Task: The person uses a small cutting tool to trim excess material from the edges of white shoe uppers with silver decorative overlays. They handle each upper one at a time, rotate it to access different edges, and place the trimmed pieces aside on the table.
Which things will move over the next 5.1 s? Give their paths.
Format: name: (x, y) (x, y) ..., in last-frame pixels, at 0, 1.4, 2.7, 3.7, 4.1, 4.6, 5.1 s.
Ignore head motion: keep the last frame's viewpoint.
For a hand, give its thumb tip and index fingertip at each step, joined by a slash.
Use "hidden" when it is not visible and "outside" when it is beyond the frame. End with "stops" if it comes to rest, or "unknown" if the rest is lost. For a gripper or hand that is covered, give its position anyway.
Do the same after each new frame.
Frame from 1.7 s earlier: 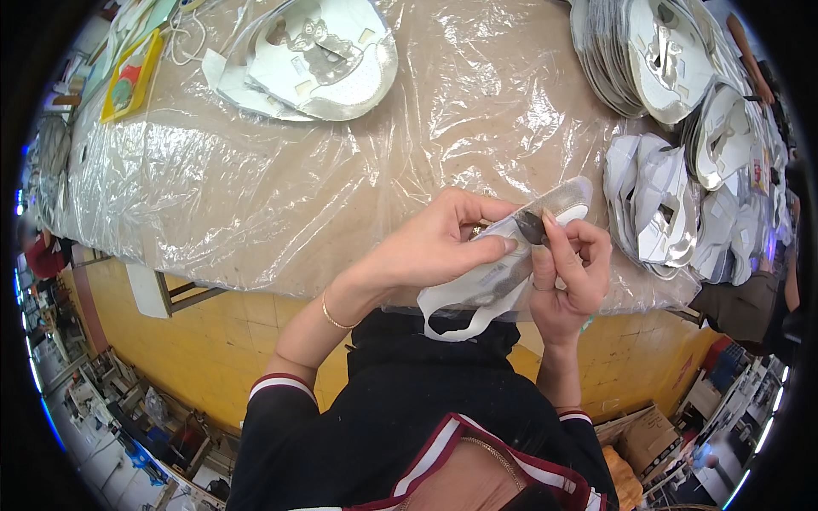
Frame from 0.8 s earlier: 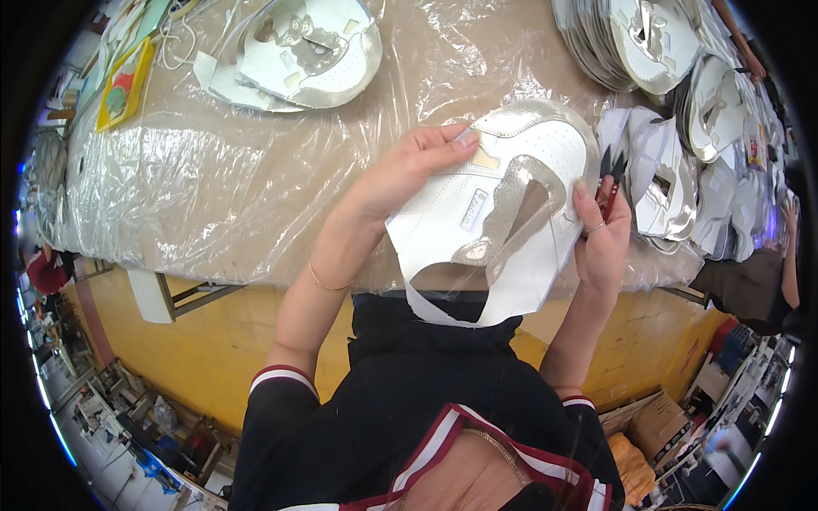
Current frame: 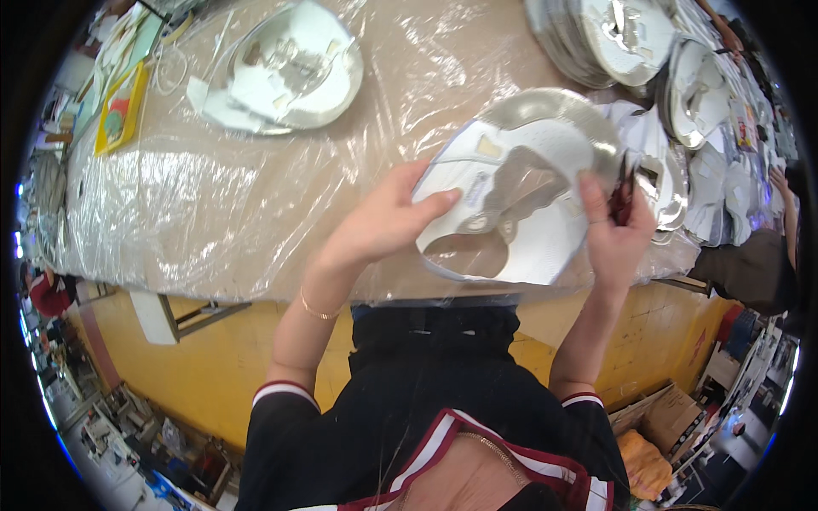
red-handled thread snips: (622, 194) (672, 217) (533, 201) (460, 204) (459, 203) (457, 200) (515, 217)
white and silver shoe upper: (518, 189) (625, 26) stops
white and silver shoe upper: (298, 66) (298, 66) (426, 229) (427, 271) (428, 273) (430, 273) (440, 268)
left hand: (454, 194)/(458, 174) (319, 148)/(302, 117) (350, 204)/(275, 114) (432, 226)/(441, 231) (435, 228)/(441, 236) (433, 227)/(446, 231) (444, 230)/(442, 194)
right hand: (580, 183)/(597, 166) (670, 209)/(684, 209) (494, 215)/(482, 191) (462, 222)/(448, 185) (463, 213)/(447, 183) (459, 213)/(449, 186) (506, 222)/(497, 200)

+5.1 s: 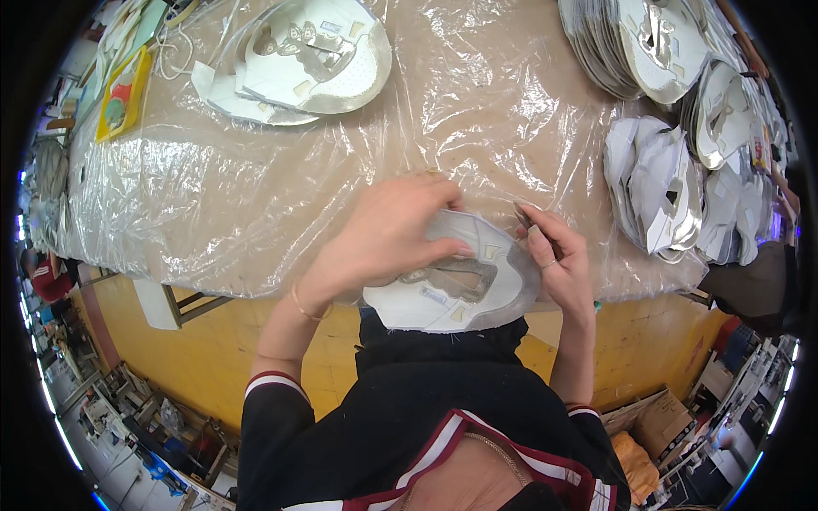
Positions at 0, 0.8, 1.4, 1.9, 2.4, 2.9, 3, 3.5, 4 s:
red-handled thread snips: (534, 229) (510, 255) (514, 252) (533, 251) (530, 257) (535, 248) (533, 247) (534, 244) (534, 239)
left hand: (462, 240)/(462, 201) (476, 264)/(469, 246) (478, 261)/(468, 243) (456, 247)/(457, 233) (465, 253)/(465, 236) (466, 234)/(460, 220) (466, 238)/(460, 223) (474, 243)/(466, 232) (470, 238)/(462, 225)
right hand: (525, 233)/(517, 209) (510, 269)/(503, 244) (508, 265)/(507, 240) (535, 261)/(527, 236) (523, 263)/(514, 245) (522, 260)/(529, 229) (525, 259)/(532, 230) (527, 255)/(527, 229) (523, 251)/(527, 222)

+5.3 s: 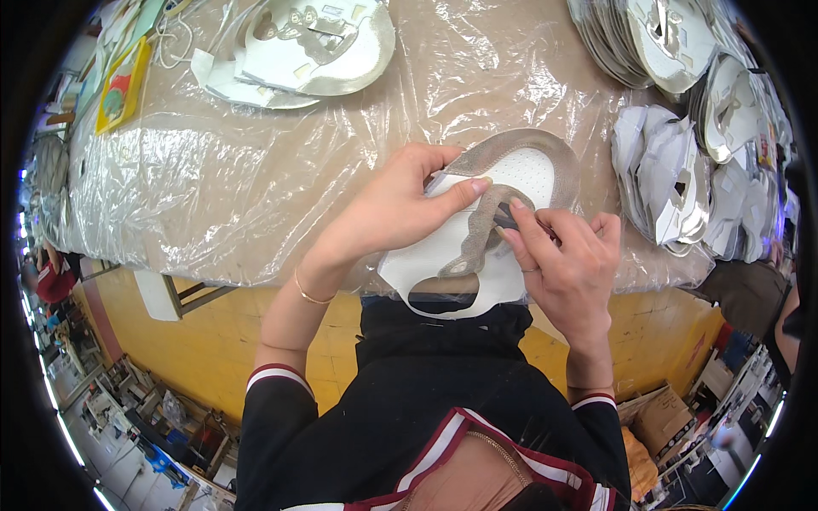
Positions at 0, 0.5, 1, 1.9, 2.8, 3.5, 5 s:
red-handled thread snips: (519, 221) (526, 224) (518, 209) (515, 256) (520, 221) (520, 247) (533, 263)
white and silver shoe upper: (479, 224) (479, 224) (491, 225) (481, 168) (477, 159) (484, 158) (474, 152)
left hand: (495, 185)/(480, 193) (483, 180)/(474, 184) (487, 188)/(478, 186) (419, 118)/(460, 129) (456, 165)/(466, 149) (490, 210)/(484, 147) (475, 181)/(470, 138)
right hand: (511, 236)/(516, 207) (524, 239)/(530, 213) (522, 222)/(528, 204) (500, 268)/(507, 230) (515, 234)/(523, 209) (498, 261)/(514, 227) (512, 271)/(528, 247)

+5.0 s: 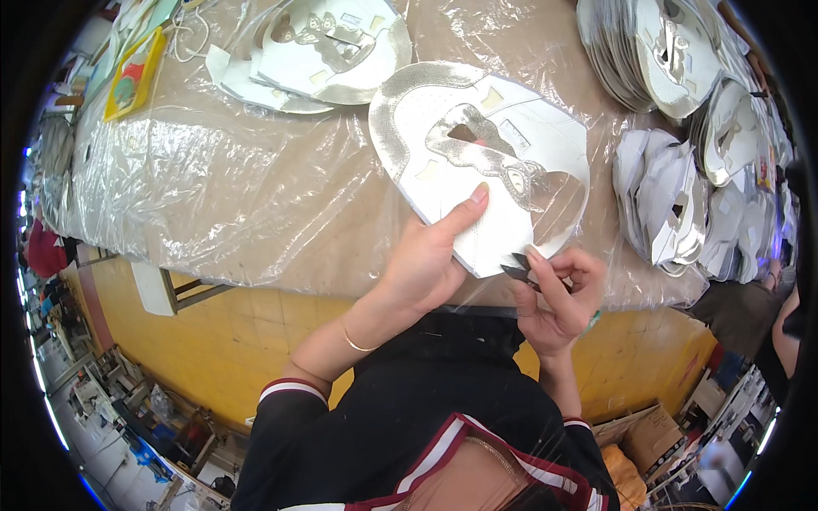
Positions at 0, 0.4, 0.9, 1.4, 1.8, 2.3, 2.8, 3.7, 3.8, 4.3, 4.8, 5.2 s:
red-handled thread snips: (532, 273) (607, 232) (627, 244) (606, 238) (541, 237) (545, 245) (546, 249) (537, 268) (545, 266) (553, 271) (563, 263) (543, 264)
white and silver shoe upper: (481, 164) (512, 186) (511, 211) (484, 248) (478, 273) (475, 273) (476, 280) (484, 289) (482, 287) (474, 278) stops
left hand: (480, 192)/(477, 150) (511, 253)/(512, 200) (455, 184)/(437, 127) (455, 200)/(465, 186) (468, 228)/(483, 217) (470, 231)/(486, 222) (472, 240)/(491, 233) (471, 254)/(492, 250) (467, 253)/(484, 246) (463, 243)/(482, 236) (460, 240)/(485, 232) (460, 244)/(478, 237)
right hand: (511, 280)/(528, 258) (574, 205)/(583, 196) (592, 235)/(594, 246) (564, 237)/(585, 191) (526, 252)/(532, 215) (527, 259)/(540, 223) (533, 260)/(538, 231) (537, 276)/(514, 257) (545, 270)/(523, 247) (542, 285)/(528, 254) (553, 273)/(542, 245) (541, 275)/(520, 256)

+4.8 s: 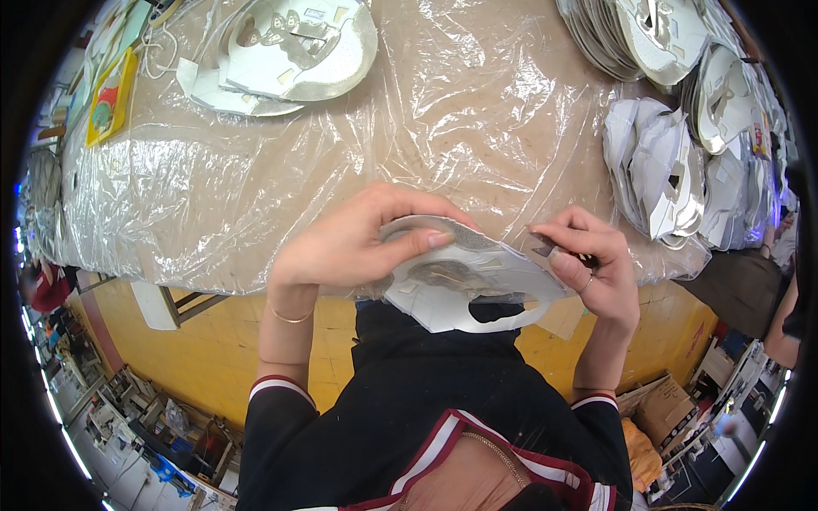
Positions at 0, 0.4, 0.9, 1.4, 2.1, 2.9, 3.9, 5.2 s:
red-handled thread snips: (557, 250) (536, 252) (571, 221) (577, 215) (533, 224) (537, 218) (521, 223) (551, 251)
white and silver shoe upper: (463, 273) (462, 276) (470, 258) (468, 257) (455, 252) (456, 255) (447, 276) (448, 282)
left hand: (445, 236)/(470, 224) (445, 240)/(465, 230) (439, 200)/(449, 185) (429, 277)/(440, 183) (476, 203)/(486, 183) (492, 220)/(502, 213) (500, 248)/(502, 236) (499, 263)/(486, 250)
right hand: (547, 262)/(534, 232) (535, 265)/(511, 246) (551, 213)/(550, 187) (544, 222)/(531, 211) (512, 236)/(527, 196) (521, 226)/(527, 199) (513, 238)/(515, 209) (536, 259)/(515, 245)

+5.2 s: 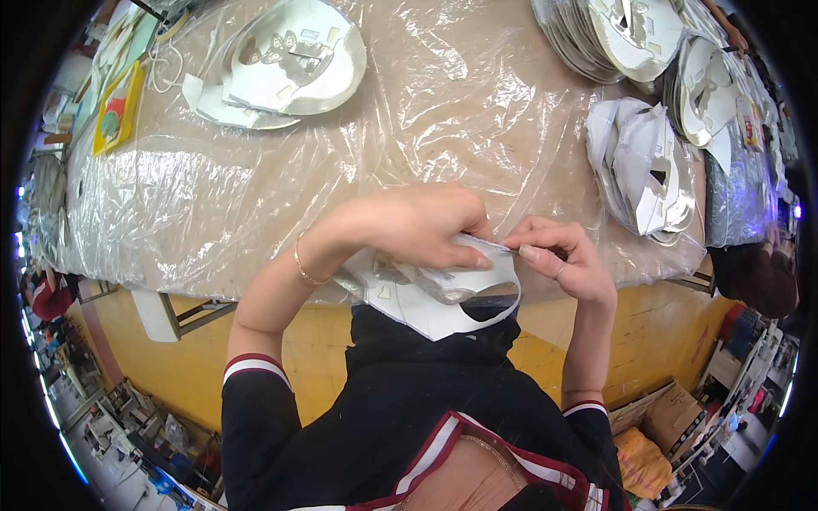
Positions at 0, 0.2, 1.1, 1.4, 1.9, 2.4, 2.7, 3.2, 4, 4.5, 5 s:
red-handled thread snips: (537, 249) (536, 246) (527, 228) (548, 189) (526, 169) (540, 137) (508, 165) (512, 206) (574, 208) (486, 208) (490, 225)
white and silver shoe upper: (437, 284) (435, 282) (431, 277) (447, 240) (484, 125) (462, 160) (452, 164) (457, 173) (453, 141) (454, 121) (479, 130)
left hand: (485, 263)/(474, 252) (484, 264)/(474, 255) (486, 253)/(469, 247) (499, 192)/(484, 203) (418, 84)/(450, 92) (418, 130)/(419, 112) (403, 163)/(370, 110) (432, 186)/(378, 135) (407, 165)/(422, 143) (407, 161)/(427, 152) (428, 160)/(449, 156)
right hand: (523, 258)/(502, 246) (519, 252)/(498, 240) (511, 244)/(499, 220) (527, 183)/(526, 152) (489, 155)/(511, 133) (515, 126)/(509, 141) (491, 165)/(495, 146) (470, 212)/(487, 187) (533, 192)/(532, 193) (482, 226)/(482, 201) (485, 242)/(480, 222)

